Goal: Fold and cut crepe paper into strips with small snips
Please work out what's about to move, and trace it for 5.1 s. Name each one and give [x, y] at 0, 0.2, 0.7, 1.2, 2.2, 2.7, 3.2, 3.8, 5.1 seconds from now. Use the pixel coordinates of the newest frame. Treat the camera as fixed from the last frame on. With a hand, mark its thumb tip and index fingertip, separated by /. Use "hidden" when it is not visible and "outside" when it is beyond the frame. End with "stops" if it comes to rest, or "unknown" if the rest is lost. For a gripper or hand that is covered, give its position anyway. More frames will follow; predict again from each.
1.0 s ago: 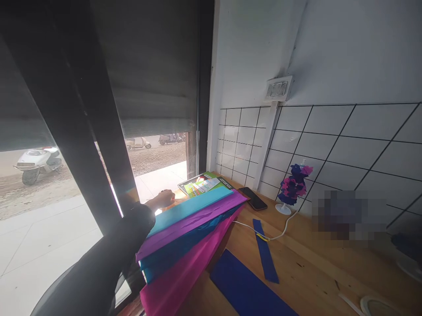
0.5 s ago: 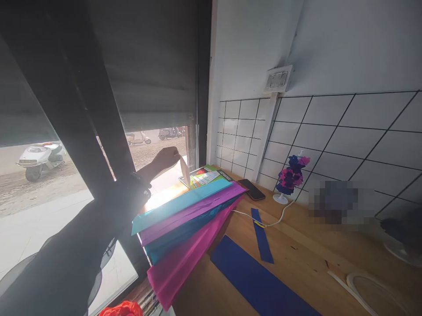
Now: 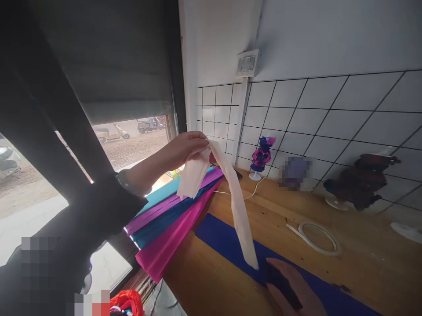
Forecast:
white crepe paper strip: [221, 158] [249, 193] [287, 253] [282, 258] [270, 263] [262, 261] [239, 261] [222, 255] [205, 189]
left hand: [209, 145]/[209, 146] [235, 172]/[233, 173] [227, 218]/[230, 212] [212, 229]/[216, 224] [206, 239]/[205, 245] [195, 237]/[191, 246] [173, 231]/[172, 240] [164, 219]/[162, 223] [208, 185]/[198, 189]
right hand: [272, 285]/[267, 262] [290, 285]/[268, 259] [319, 275]/[325, 292] [359, 281]/[348, 288] unknown

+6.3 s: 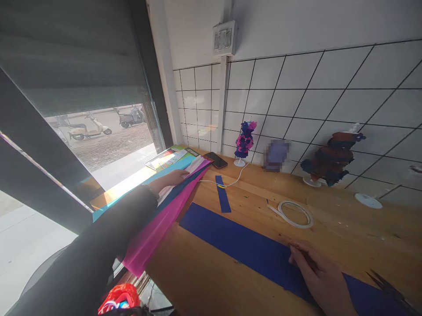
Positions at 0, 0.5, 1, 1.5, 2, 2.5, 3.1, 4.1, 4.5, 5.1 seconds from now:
white crepe paper strip: [178, 178] [199, 179] [241, 268] [239, 273] [245, 249] [256, 244] [262, 243] [267, 235] [264, 231] [263, 225]
left hand: [187, 178]/[192, 174] [200, 184]/[209, 180] [254, 278]/[258, 271] [244, 270]/[261, 276] [220, 230]/[230, 227] [236, 223]/[240, 223] [227, 218]/[230, 211] [218, 202]/[224, 198] [223, 224]/[245, 224] [238, 218]/[244, 217]
right hand: [293, 250]/[289, 248] [295, 252]/[289, 243] [271, 296]/[257, 279] [259, 281]/[253, 278] [303, 268]/[306, 276] [289, 252]/[291, 260] [310, 254]/[319, 268] [351, 270]/[356, 281] [363, 264]/[365, 254] [374, 271]/[379, 254]

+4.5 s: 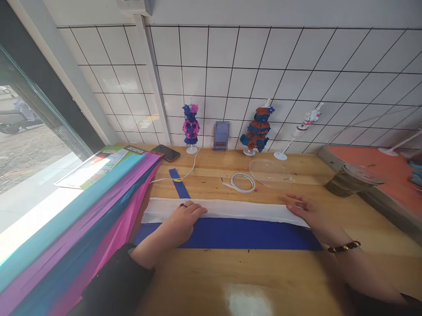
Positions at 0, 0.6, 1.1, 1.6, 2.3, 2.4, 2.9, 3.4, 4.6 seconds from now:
white crepe paper strip: [224, 211] [222, 206] [223, 213] [220, 213] [223, 214] [221, 212] [221, 213] [221, 214] [227, 237]
left hand: [186, 222]/[207, 212] [199, 210]/[205, 206] [200, 218]/[200, 223] [202, 217]/[201, 222] [199, 218]/[202, 221] [200, 218]/[202, 221] [202, 219]/[201, 222] [202, 220]/[203, 220] [221, 268]/[217, 242]
right hand: [286, 204]/[286, 196] [293, 207]/[292, 193] [298, 203]/[299, 193] [226, 224]/[220, 215] [264, 229]/[260, 226] [265, 230]/[259, 226] [288, 237]/[284, 229] [236, 224]/[229, 221] [239, 268]/[234, 239]

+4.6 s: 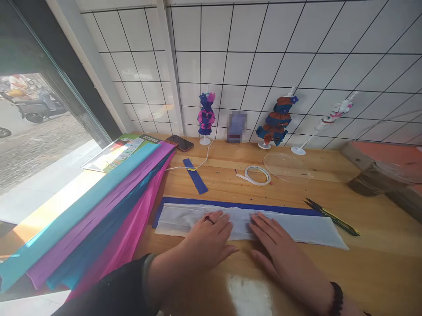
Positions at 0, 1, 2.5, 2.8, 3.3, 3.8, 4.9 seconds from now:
left hand: [237, 251]/[231, 228] [227, 258]/[224, 220] [273, 242]/[286, 243] [274, 243]/[286, 243] [272, 240]/[286, 242] [270, 240]/[286, 242] [277, 243]/[283, 228]
right hand: [252, 253]/[248, 227] [265, 248]/[264, 220] [300, 219]/[292, 220] [298, 218]/[293, 218] [293, 219]/[289, 212] [295, 237]/[293, 219] [295, 238]/[296, 216]

